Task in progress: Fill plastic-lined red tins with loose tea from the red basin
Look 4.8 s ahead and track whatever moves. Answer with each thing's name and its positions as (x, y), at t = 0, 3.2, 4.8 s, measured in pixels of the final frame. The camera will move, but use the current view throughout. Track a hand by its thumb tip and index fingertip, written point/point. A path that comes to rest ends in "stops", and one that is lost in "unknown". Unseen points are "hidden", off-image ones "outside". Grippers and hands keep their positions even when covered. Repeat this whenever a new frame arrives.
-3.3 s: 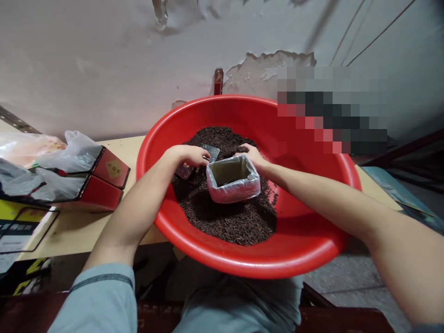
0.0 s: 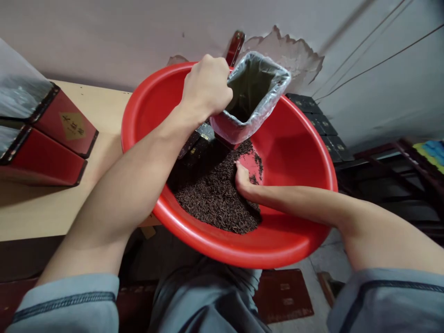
plastic-lined red tea tin: (248, 100) (277, 155) (277, 155)
left hand: (224, 90)/(223, 84) (200, 210)/(203, 195) (283, 139)/(290, 127)
right hand: (230, 159)/(228, 160) (210, 215)/(205, 202) (294, 127)/(293, 121)

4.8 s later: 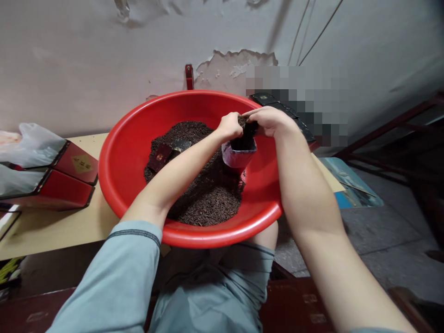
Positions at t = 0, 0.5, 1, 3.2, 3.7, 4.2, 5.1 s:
left hand: (239, 136)/(243, 125) (245, 141)/(257, 127) unknown
right hand: (245, 124)/(241, 119) (247, 116)/(243, 113) (201, 145)/(193, 141) (214, 227)/(209, 221) (204, 201)/(200, 191) (215, 139)/(218, 126) unknown

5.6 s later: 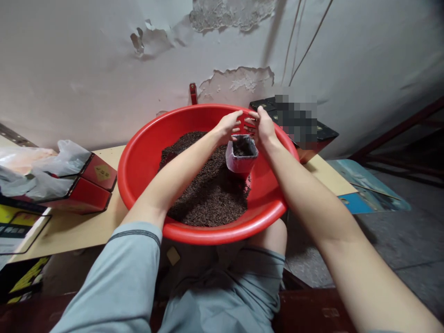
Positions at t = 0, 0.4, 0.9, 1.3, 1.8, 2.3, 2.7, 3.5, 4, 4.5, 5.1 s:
left hand: (242, 111)/(246, 114) (209, 174)/(210, 175) (200, 230)/(214, 203) (198, 234)/(214, 211) (201, 234)/(211, 222) (201, 211)/(204, 206) (213, 158)/(213, 152) (244, 129)/(247, 114) (236, 134)/(243, 122) (204, 211)/(214, 189) (196, 232)/(212, 212)

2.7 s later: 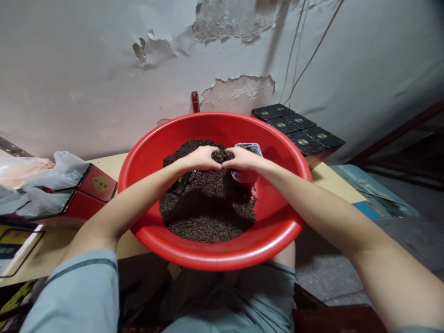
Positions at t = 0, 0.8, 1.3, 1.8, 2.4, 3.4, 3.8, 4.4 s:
left hand: (219, 169)/(219, 162) (250, 138)/(252, 122) (243, 143)/(249, 131) (210, 225)/(219, 199) (204, 250)/(218, 224) (210, 248)/(217, 237) (205, 227)/(207, 223) (229, 153)/(227, 149)
right hand: (223, 168)/(224, 163) (252, 122)/(252, 123) (257, 106)/(244, 125) (221, 223)/(214, 198) (219, 246)/(219, 221) unknown

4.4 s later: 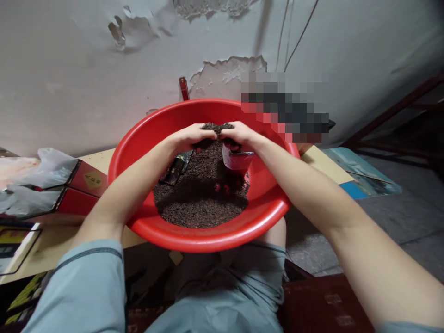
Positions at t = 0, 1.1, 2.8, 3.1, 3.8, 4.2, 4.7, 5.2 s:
left hand: (218, 141)/(215, 136) (237, 130)/(243, 122) (194, 191)/(197, 184) (194, 189)/(198, 181) (192, 184)/(196, 174) (195, 194)/(200, 184) (196, 195)/(200, 187) (200, 208)/(208, 205)

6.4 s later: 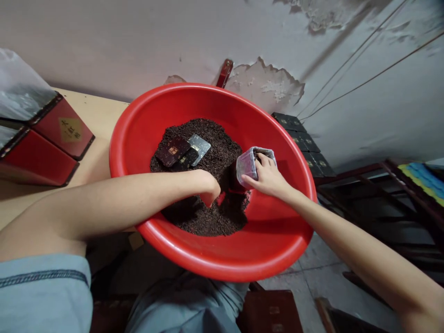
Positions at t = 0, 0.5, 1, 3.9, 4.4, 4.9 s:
plastic-lined red tea tin: (253, 168) (250, 164) (252, 162) (256, 158) (258, 159) (257, 171)
left hand: (206, 207)/(208, 203) (209, 202)/(209, 199) (204, 191)/(204, 187) (213, 195)/(215, 185) unknown
right hand: (243, 173)/(249, 156) (244, 168)/(248, 154) (249, 156)/(262, 143) (251, 156)/(262, 142) (251, 155)/(263, 141) (266, 150)/(267, 146)

